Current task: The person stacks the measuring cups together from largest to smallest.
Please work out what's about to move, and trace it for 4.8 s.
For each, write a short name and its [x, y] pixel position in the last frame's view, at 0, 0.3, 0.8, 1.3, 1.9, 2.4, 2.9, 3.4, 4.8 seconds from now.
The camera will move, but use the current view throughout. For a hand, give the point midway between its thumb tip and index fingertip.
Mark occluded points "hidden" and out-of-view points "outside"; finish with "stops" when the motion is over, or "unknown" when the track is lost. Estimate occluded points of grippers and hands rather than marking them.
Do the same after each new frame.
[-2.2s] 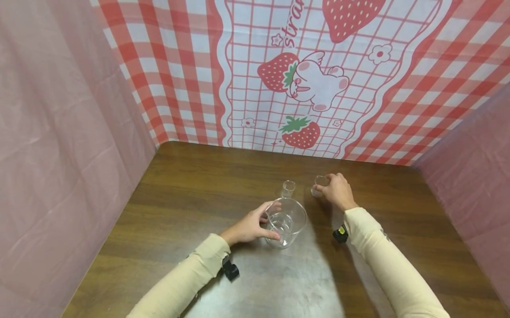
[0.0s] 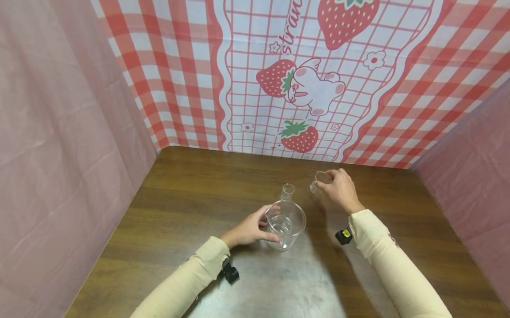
medium clear glass measuring cup: [320, 182] [319, 181] [324, 173] [322, 172] [321, 172] [320, 172] [318, 171] [316, 172] [310, 175]
right hand: [325, 179] [325, 177] [329, 171] [327, 169] [326, 168] [325, 166] [324, 166] [321, 168] [315, 173]

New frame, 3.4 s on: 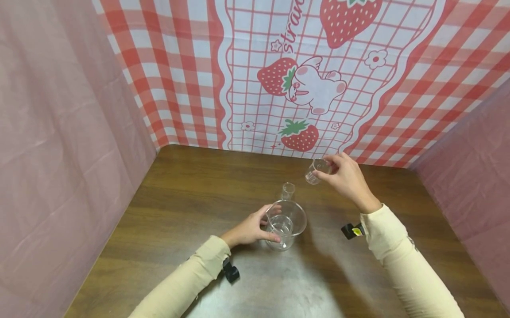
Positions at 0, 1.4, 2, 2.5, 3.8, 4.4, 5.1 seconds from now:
medium clear glass measuring cup: [317, 171] [311, 174] [308, 176] [305, 178] [300, 185] [296, 189] [292, 193]
right hand: [322, 167] [316, 172] [312, 174] [309, 177] [303, 182] [299, 187] [295, 191]

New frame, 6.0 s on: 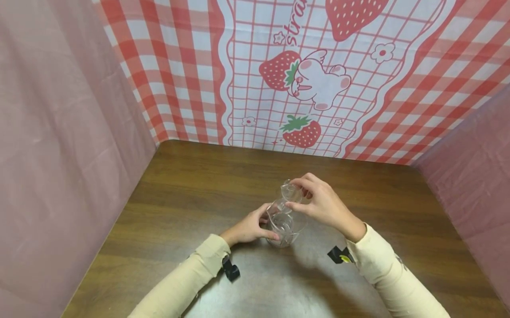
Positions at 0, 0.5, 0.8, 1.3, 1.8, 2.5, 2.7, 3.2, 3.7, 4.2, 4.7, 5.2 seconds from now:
medium clear glass measuring cup: [289, 196] [287, 197] [287, 201] [286, 207] [285, 212] [284, 215] [283, 216] [283, 217] stops
right hand: [293, 195] [291, 196] [291, 199] [288, 205] [287, 209] [285, 213] [284, 215] [284, 214] [284, 215] stops

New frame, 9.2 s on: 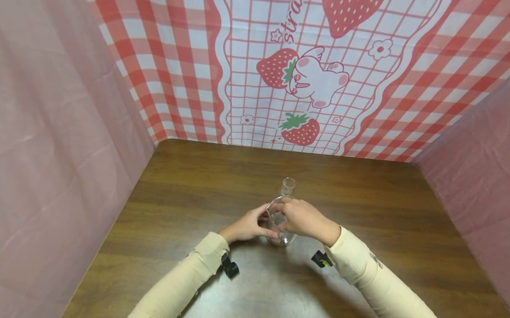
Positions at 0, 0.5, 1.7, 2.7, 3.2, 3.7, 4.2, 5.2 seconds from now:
right hand: [280, 219] [280, 217] [281, 213] [280, 214] [279, 212] [279, 212] [281, 210] [298, 193]

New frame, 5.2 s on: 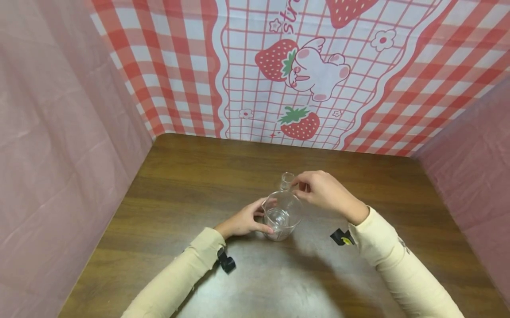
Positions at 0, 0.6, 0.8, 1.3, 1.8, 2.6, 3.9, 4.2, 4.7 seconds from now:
right hand: [297, 189] [303, 183] [304, 182] [302, 177] [297, 172] [296, 173] [289, 177] stops

